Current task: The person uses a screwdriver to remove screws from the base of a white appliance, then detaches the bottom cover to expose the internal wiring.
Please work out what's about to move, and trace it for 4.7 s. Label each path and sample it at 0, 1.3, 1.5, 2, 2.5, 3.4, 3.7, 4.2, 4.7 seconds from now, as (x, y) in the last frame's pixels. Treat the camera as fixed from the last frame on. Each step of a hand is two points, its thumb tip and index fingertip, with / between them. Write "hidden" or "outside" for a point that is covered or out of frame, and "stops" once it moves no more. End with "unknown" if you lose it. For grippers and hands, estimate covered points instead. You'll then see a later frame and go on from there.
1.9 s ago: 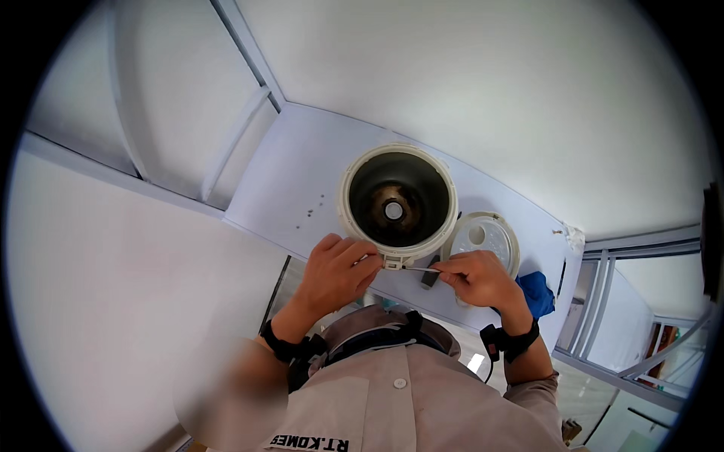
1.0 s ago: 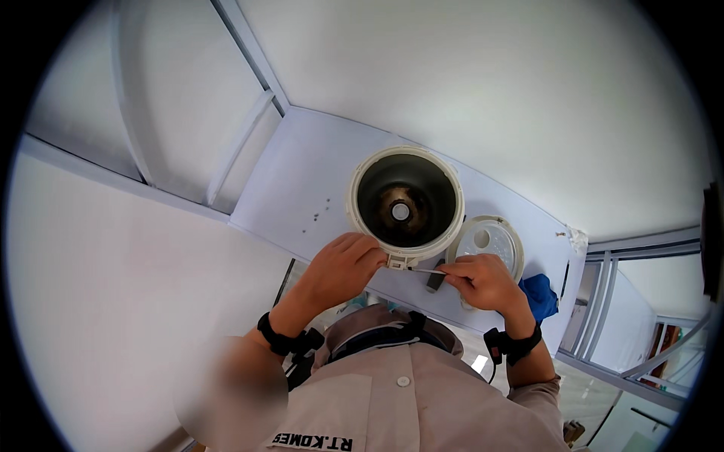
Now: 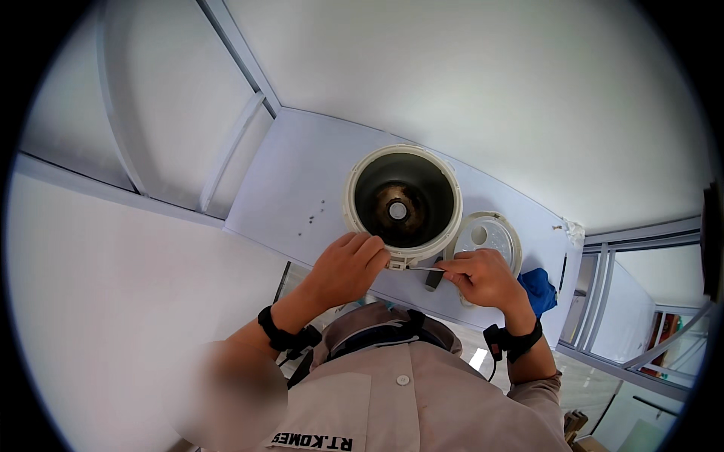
screwdriver with gray and white handle: (442, 270) (438, 246) (442, 249) (454, 242) (450, 244) (446, 249) (473, 254) (461, 288) (448, 290)
left hand: (377, 267)/(380, 260) (365, 254)/(363, 244) (366, 250)/(365, 228) (394, 249)/(390, 233) (394, 254)/(389, 234) (388, 256)/(388, 235) (391, 257)/(389, 230) (403, 249)/(407, 216) (404, 234)/(424, 184)
right hand: (447, 274)/(439, 270) (422, 258)/(424, 237) (429, 256)/(428, 242) (441, 248)/(439, 229) (438, 249)/(438, 230) (433, 250)/(433, 225) (457, 258)/(468, 226) (451, 295)/(455, 276) (433, 303)/(446, 261)

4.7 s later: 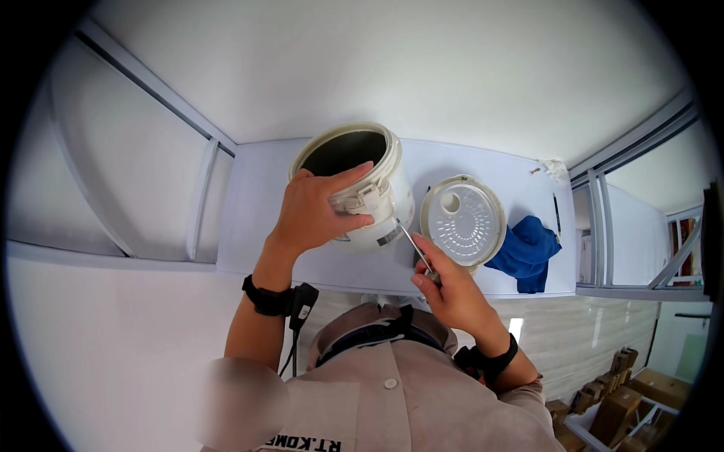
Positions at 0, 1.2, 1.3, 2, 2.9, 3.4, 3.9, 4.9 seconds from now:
white rice cooker body: (353, 185) (353, 188) (353, 189) (357, 190) (366, 190) (367, 188) (364, 192) (361, 202)
screwdriver with gray and white handle: (427, 263) (408, 235) (408, 235) (416, 236) (428, 235) (433, 233) (432, 252) (420, 260)
small white plastic hinge cover: (378, 211) (383, 209) (383, 209) (381, 212) (407, 216) (413, 213) hidden hidden
left hand: (365, 223)/(367, 169) (374, 223)/(377, 166) (374, 223)/(378, 166) (366, 224)/(387, 164) (391, 231)/(402, 173) (400, 228)/(406, 172) (398, 242)/(409, 191) (397, 252)/(399, 204)
right hand: (416, 281)/(413, 235) (415, 263)/(400, 219) (415, 263)/(400, 219) (428, 264)/(411, 219) (451, 273)/(431, 230) (453, 269)/(437, 226) (445, 283)/(429, 243) (434, 286)/(419, 251)

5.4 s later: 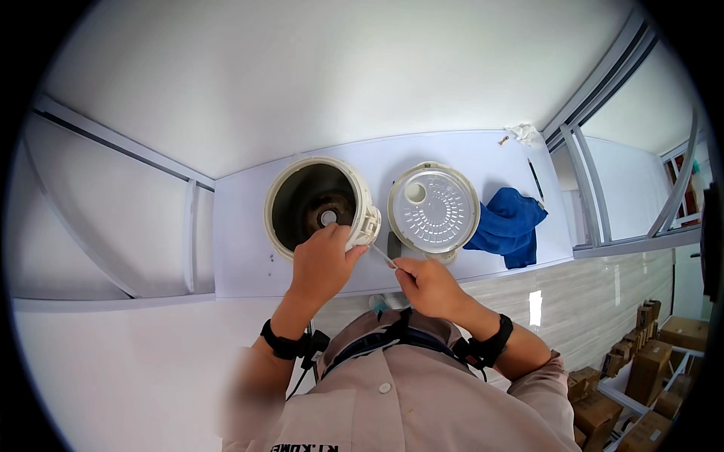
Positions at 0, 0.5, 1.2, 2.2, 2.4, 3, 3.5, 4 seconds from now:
white rice cooker body: (320, 211) (319, 211) (316, 211) (311, 214) (311, 214) (312, 210) (302, 217) (298, 233)
screwdriver with gray and white handle: (396, 267) (392, 266) (390, 261) (385, 260) (386, 261) (393, 262) (379, 256) (362, 251)
small white plastic hinge cover: hidden hidden hidden hidden hidden (354, 243) (330, 239) (326, 231)
left hand: (364, 249)/(344, 243) (363, 251)/(345, 244) (356, 252)/(341, 245) (354, 252)/(339, 245) (354, 253)/(339, 245) (338, 253)/(328, 240) (310, 252)/(306, 228) (316, 246)/(307, 209)
right hand: (398, 277)/(392, 270) (394, 279)/(389, 264) (393, 276)/(388, 260) (389, 271)/(385, 258) (389, 271)/(386, 260) (390, 270)/(386, 264) (399, 282)/(350, 242) (382, 263)/(372, 239)

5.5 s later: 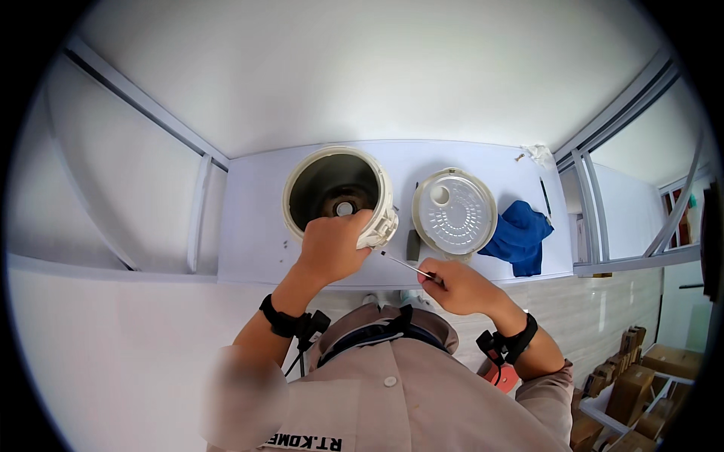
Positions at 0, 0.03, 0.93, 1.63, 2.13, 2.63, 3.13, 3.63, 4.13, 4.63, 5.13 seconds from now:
white rice cooker body: (339, 199) (338, 200) (339, 202) (339, 200) (340, 200) (338, 201) (337, 198) (325, 199) (318, 197) (319, 199) (327, 202)
screwdriver with gray and white handle: (428, 276) (432, 273) (402, 242) (397, 243) (398, 242) (396, 249) (400, 253) (401, 220) (403, 222) (405, 223) (420, 264)
left hand: (367, 248)/(367, 223) (367, 247)/(367, 223) (370, 247)/(366, 230) (372, 247)/(366, 228) (373, 250)/(367, 230) (370, 251)/(364, 231) (369, 247)/(363, 229) (331, 239)/(325, 213) (313, 234)/(306, 210) (321, 239)/(314, 217) (348, 253)/(341, 233)
right hand: (424, 287)/(421, 276) (425, 287)/(423, 273) (369, 257)/(394, 213) (368, 257)/(397, 209) (373, 252)/(394, 216) (374, 254)/(392, 220) (380, 253)/(406, 219) (381, 246)/(408, 215) (390, 252)/(403, 235) (395, 242)/(406, 224) (412, 274)/(405, 241)

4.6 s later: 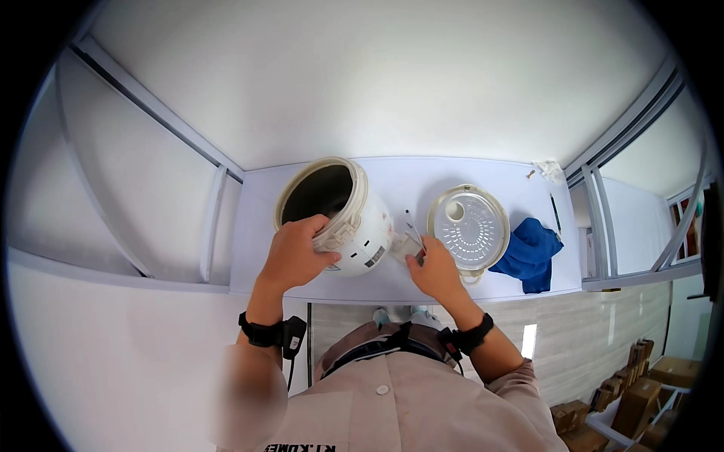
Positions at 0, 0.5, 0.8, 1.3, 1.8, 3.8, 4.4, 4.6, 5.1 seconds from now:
white rice cooker body: (334, 216) (341, 219) (341, 221) (335, 223) (333, 222) (331, 230) stops
screwdriver with gray and white handle: (417, 240) (432, 281) (426, 283) (437, 287) (408, 292) (398, 304) (399, 303) (402, 302) (412, 309)
left hand: (335, 255)/(328, 234) (362, 270)/(354, 250) (354, 269)/(349, 251) (338, 273)/(336, 257) (334, 276)/(334, 257) (354, 283)/(342, 264) (353, 280)/(340, 265) (353, 280)/(340, 266) (325, 285)/(322, 262)
right hand: (407, 259)/(418, 240) (424, 290)/(417, 258) (424, 298)/(417, 270) (426, 291)/(423, 270) (416, 304)/(399, 283) (401, 314)/(391, 295) stops

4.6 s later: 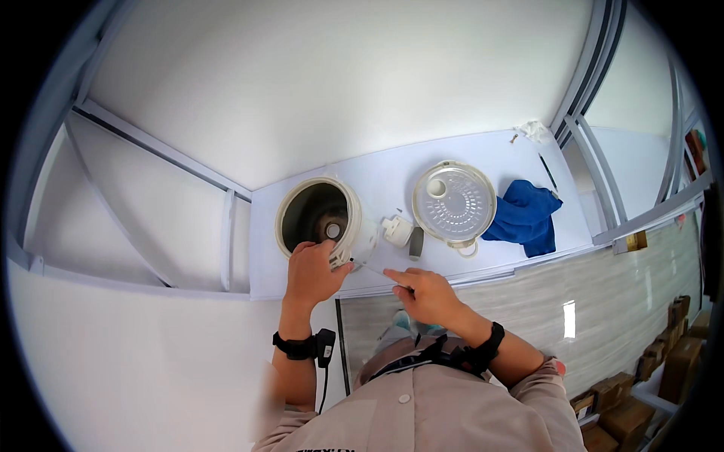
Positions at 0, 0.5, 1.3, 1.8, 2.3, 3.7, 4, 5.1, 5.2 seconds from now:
screwdriver with gray and white handle: (396, 280) (405, 285) (369, 256) (371, 249) (368, 249) (350, 233) (350, 228) (365, 253) (365, 254)
left hand: (348, 266)/(335, 255) (325, 274)/(318, 253) (324, 237)/(318, 224) (329, 240)/(325, 214) (332, 245)/(327, 212) (323, 234)/(321, 219) (327, 234)/(327, 218) (338, 249)/(328, 233) (337, 249)/(330, 232)
right hand: (397, 290)/(385, 273) (400, 292)/(388, 275) (376, 279)/(362, 252) (376, 269)/(363, 244) (377, 267)/(362, 245) (362, 251)/(353, 235) (367, 250)/(360, 237) (382, 279)/(362, 249) (385, 283)/(361, 250)

